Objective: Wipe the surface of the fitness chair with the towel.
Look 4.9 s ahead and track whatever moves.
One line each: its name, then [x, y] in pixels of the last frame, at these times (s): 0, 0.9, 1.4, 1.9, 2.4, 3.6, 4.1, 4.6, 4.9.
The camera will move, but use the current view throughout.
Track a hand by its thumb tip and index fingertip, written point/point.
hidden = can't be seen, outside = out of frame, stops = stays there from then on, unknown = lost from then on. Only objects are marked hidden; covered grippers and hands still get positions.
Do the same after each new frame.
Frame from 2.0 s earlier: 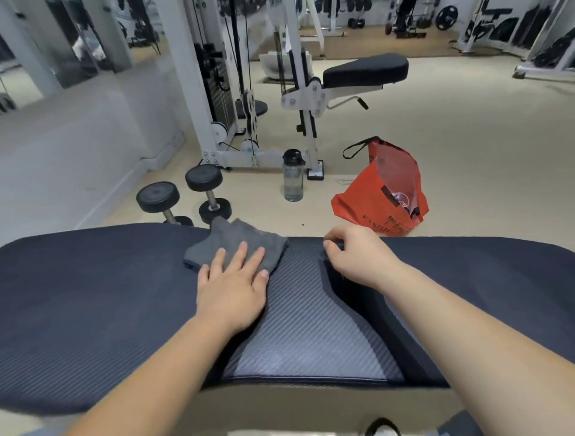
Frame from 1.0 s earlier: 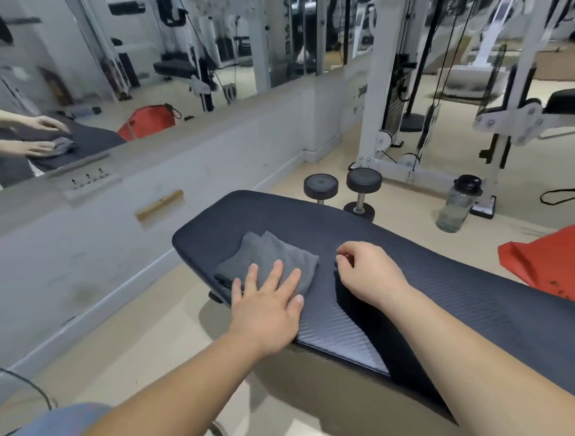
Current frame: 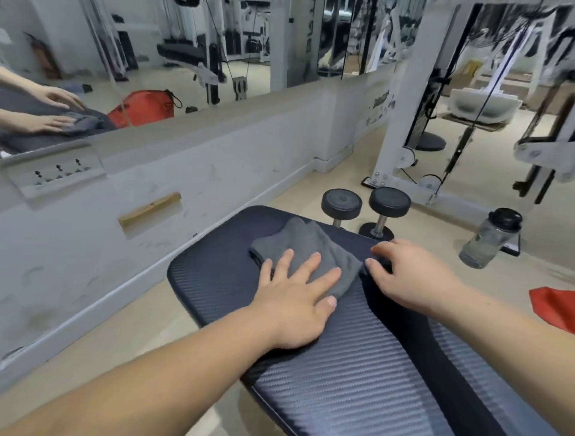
gray towel with green lining: [305, 256] [479, 293] outside [543, 384] [553, 362] [327, 220] [253, 207] [174, 253] [179, 334]
left hand: [334, 296]/[339, 268] [531, 331]/[523, 301] outside outside [467, 368]/[476, 342] [244, 294]/[246, 280] [171, 298]/[178, 276] [124, 317]/[129, 288] [144, 350]/[160, 343]
right hand: [367, 259]/[370, 259] outside outside outside [524, 384]/[533, 333] [313, 216]/[333, 222] [220, 217]/[239, 212] [135, 267]/[165, 271] [188, 390]/[203, 366]

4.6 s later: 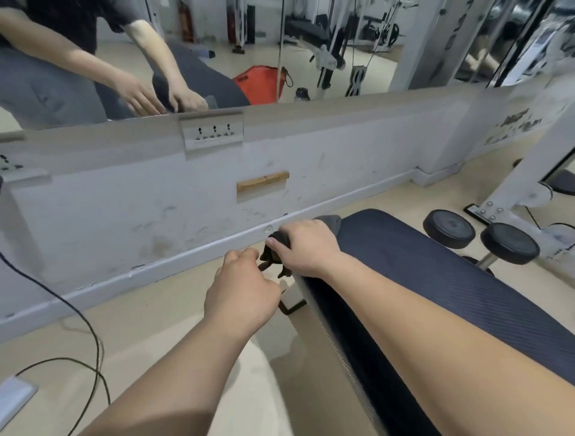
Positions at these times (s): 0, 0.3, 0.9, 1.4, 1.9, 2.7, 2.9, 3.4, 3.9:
gray towel with green lining: [301, 236] [298, 315] [311, 319] [299, 297] [368, 418] hidden hidden outside hidden
left hand: [264, 284]/[262, 257] [274, 320]/[289, 319] [305, 272]/[296, 282] [321, 283]/[292, 283] [396, 413]/[345, 405] outside unknown
right hand: [265, 237]/[289, 249] [291, 368]/[306, 351] [372, 316]/[370, 300] [425, 297]/[404, 284] outside unknown

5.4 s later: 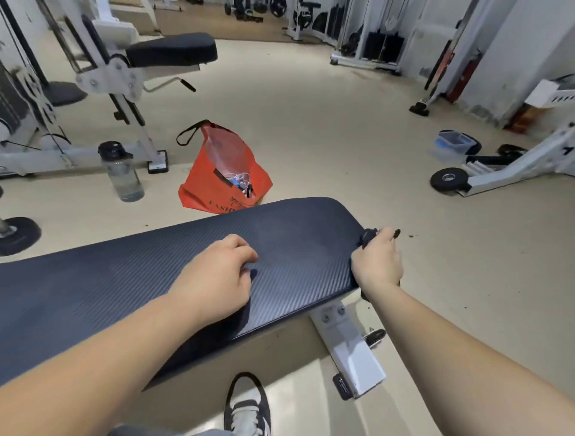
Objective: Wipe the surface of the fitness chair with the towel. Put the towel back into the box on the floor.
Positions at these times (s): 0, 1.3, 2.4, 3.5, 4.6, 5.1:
gray towel with green lining: [372, 239] [91, 235] outside hidden outside outside
left hand: [247, 267]/[258, 261] outside outside unknown
right hand: [370, 250]/[379, 241] [26, 246]/[34, 242] outside unknown

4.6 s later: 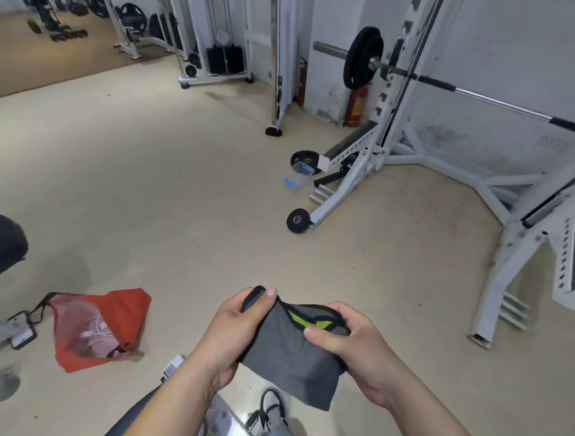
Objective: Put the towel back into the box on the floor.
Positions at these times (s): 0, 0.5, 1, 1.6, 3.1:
gray towel with green lining: [292, 349] [285, 170] [273, 102] [256, 69] [294, 165]
left hand: [278, 288]/[275, 307] [267, 145]/[284, 167] [270, 91]/[268, 94] [256, 59]/[261, 61] [288, 165]/[287, 168]
right hand: [304, 334]/[311, 324] [299, 131]/[288, 155] [282, 76]/[272, 95] [265, 70]/[266, 70] [305, 163]/[310, 163]

